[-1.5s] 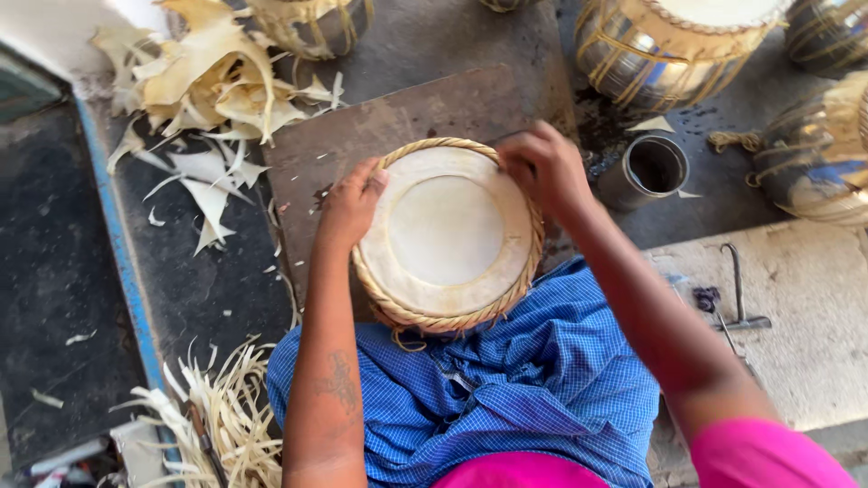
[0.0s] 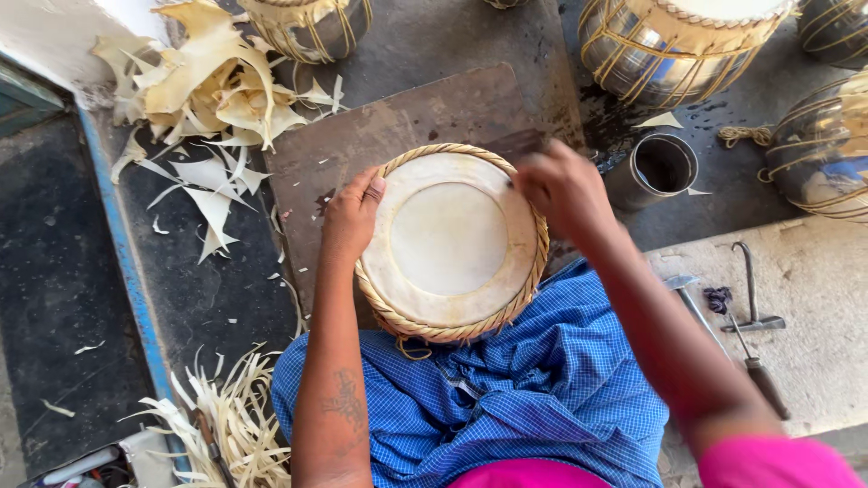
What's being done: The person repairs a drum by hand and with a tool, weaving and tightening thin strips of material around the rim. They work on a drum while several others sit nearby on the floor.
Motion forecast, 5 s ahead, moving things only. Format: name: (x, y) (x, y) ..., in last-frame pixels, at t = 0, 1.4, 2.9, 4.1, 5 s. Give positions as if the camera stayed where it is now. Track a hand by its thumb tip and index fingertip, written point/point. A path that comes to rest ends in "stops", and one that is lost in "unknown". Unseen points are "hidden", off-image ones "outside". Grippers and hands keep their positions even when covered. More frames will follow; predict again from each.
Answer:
small dark wet cloth wad: (518, 182) (689, 131) (533, 211) (460, 135) (433, 137)
left hand: (383, 179)/(377, 168) (373, 206)/(368, 201) (391, 175)/(386, 175) stops
right hand: (519, 181)/(520, 177) (678, 139)/(680, 123) (532, 219)/(528, 200) (462, 133)/(454, 126) (432, 141)/(419, 132)

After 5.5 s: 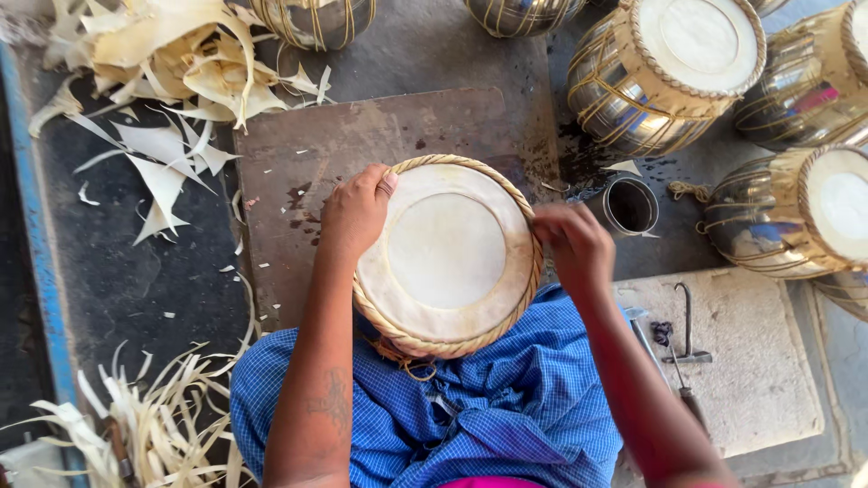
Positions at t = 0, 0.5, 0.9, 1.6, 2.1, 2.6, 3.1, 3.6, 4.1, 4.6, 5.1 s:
tabla drum with pale skin and braided rim: (446, 256) (438, 243) (431, 257) (439, 258) (435, 248) (444, 233) (443, 235) (451, 246) (451, 245) (450, 244) (439, 249)
small dark wet cloth wad: (536, 225) (515, 289) (522, 206) (534, 259) (525, 236) (625, 191) (642, 174) (506, 166) (512, 183) (536, 233) (503, 157)
left hand: (393, 173)/(385, 169) (375, 171)/(367, 173) (380, 177)/(366, 162) (389, 176)/(381, 168) (380, 167)/(371, 159) (361, 193)/(352, 186) (354, 194)/(345, 189) (393, 163)/(379, 155) (400, 159)/(394, 156) (400, 159)/(395, 154) (386, 162)/(382, 156)
right hand: (543, 225)/(537, 215) (534, 285)/(519, 277) (525, 213)/(526, 196) (539, 266)/(536, 252) (524, 240)/(528, 230) (630, 192)/(627, 178) (641, 179)/(642, 166) (500, 173)/(499, 157) (509, 189)/(510, 176) (537, 240)/(535, 226) (512, 166)/(507, 150)

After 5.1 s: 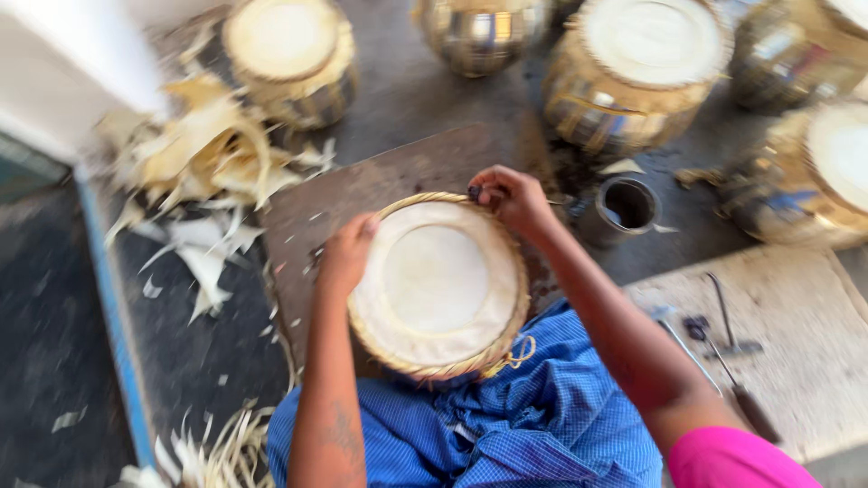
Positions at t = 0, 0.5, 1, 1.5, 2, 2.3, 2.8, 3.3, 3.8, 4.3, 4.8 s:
tabla drum with pale skin and braided rim: (437, 286) (440, 283) (447, 275) (445, 280) (452, 283) (457, 277) (458, 272) (458, 272) (458, 272) stops
small dark wet cloth wad: (476, 194) (479, 193) (527, 227) (538, 276) (522, 214) (553, 259) (624, 194) (648, 174) (449, 187) (452, 185) (494, 191)
left hand: (374, 220)/(373, 216) (383, 215)/(378, 208) (384, 216)/(378, 213) (385, 220)/(381, 218) (391, 218)/(387, 220) (392, 220)/(387, 219) (387, 221)/(380, 222) stops
right hand: (486, 199)/(477, 187) (479, 194)/(479, 186) (519, 239)/(518, 233) (534, 280)/(539, 265) (525, 214)/(518, 204) (564, 266)/(560, 255) (624, 198)/(620, 193) (640, 180)/(638, 167) (451, 192)/(443, 178) (449, 191)/(442, 182) (496, 198)/(492, 190)

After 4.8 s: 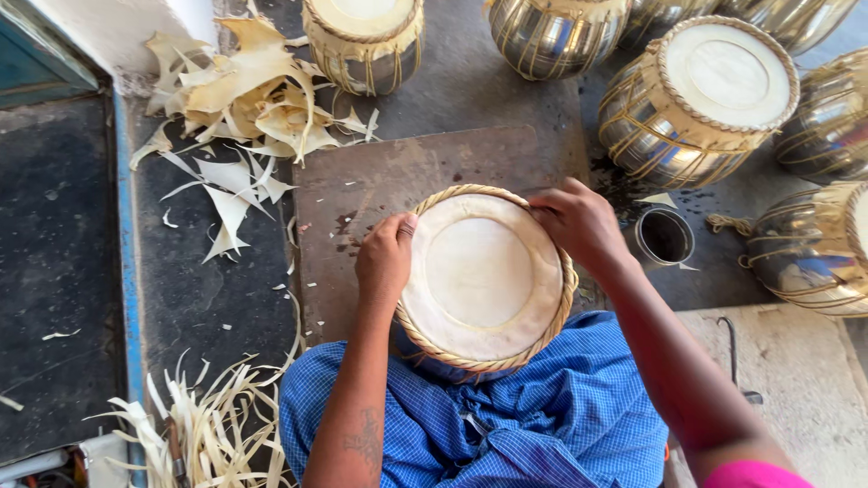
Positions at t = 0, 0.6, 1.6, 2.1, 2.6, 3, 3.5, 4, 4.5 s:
small dark wet cloth wad: (536, 209) (567, 257) (539, 218) (562, 242) (553, 252) (511, 266) (545, 231) (568, 318) (544, 340)
left hand: (412, 217)/(408, 218) (407, 219)/(401, 217) (416, 207)/(409, 207) (395, 227)/(385, 231) (417, 215)/(406, 203) (416, 214)/(409, 204) (416, 217)/(408, 208) (414, 212)/(405, 205) (406, 214)/(399, 208)
right hand: (537, 217)/(534, 207) (563, 264)/(563, 253) (541, 225)/(538, 211) (565, 247)/(567, 234) (546, 254)/(550, 240) (519, 271)/(512, 262) (540, 242)/(536, 229) (572, 315)/(572, 303) (549, 337)/(542, 326)

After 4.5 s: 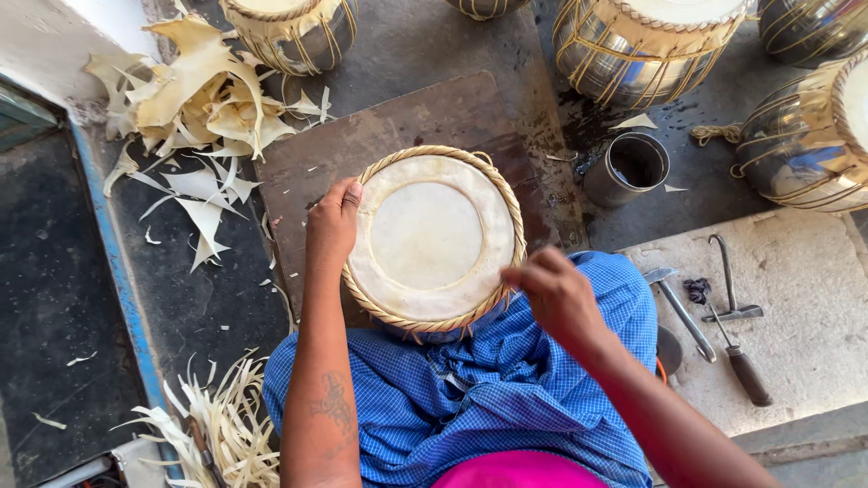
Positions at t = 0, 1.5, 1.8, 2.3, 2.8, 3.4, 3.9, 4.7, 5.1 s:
small dark wet cloth wad: (509, 282) (513, 189) (502, 276) (508, 276) (480, 308) (408, 348) (404, 261) (398, 150) (373, 166)
left hand: (358, 184)/(353, 180) (355, 201)/(340, 191) (359, 186)/(353, 171) (357, 185)/(351, 171) (354, 182)/(348, 169) (346, 188)/(353, 171) (281, 205)/(342, 178) (290, 214)/(348, 186) (314, 215)/(351, 190)
right hand: (514, 278)/(504, 269) (517, 195)/(516, 183) (508, 282)/(502, 270) (507, 273)/(510, 268) (487, 303)/(480, 294) (418, 358)/(398, 346) (323, 231)/(321, 216) (398, 156)/(394, 145) (374, 181)/(358, 164)

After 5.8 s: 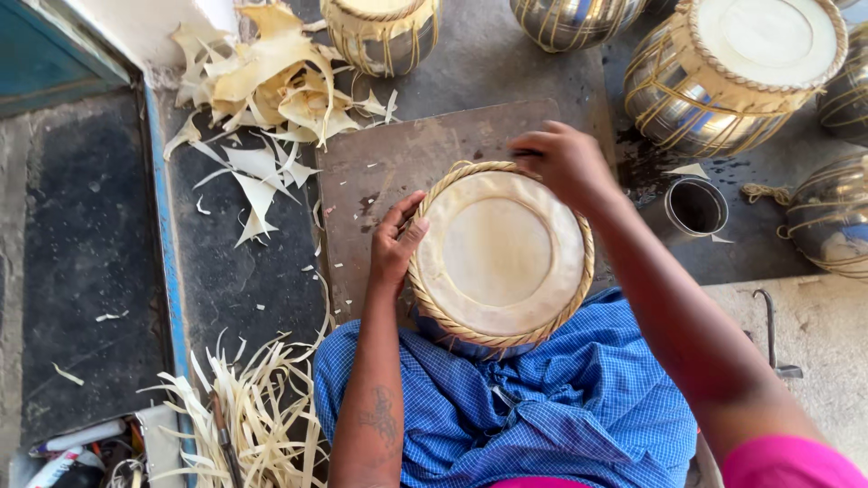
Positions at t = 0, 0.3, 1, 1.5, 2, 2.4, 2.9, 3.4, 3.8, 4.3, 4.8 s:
tabla drum with pale skin and braided rim: (499, 256) (497, 254) (504, 241) (501, 230) (495, 227) (487, 245) (499, 237) (505, 226) (510, 229) (497, 233) (489, 238)
small dark wet cloth wad: (523, 153) (586, 214) (595, 287) (597, 191) (600, 254) (581, 254) (522, 142) (590, 254) (577, 164) (594, 203) (578, 268)
left hand: (425, 223)/(420, 197) (418, 218)/(414, 196) (422, 209)/(417, 191) (425, 213)/(397, 193) (407, 214)/(396, 197) (416, 198)/(409, 179) (433, 194)/(421, 174) (420, 197)/(418, 173) (446, 185)/(419, 156) (426, 184)/(421, 165) (413, 189)/(413, 166)
right hand: (521, 164)/(519, 149) (593, 213)/(585, 212) (595, 285)/(601, 280) (580, 189)/(585, 183) (582, 247)/(591, 243) (575, 248)/(586, 243) (515, 149)/(514, 137) (597, 248)/(600, 245) (578, 168)/(583, 160) (577, 201)/(586, 197) (593, 269)/(585, 266)

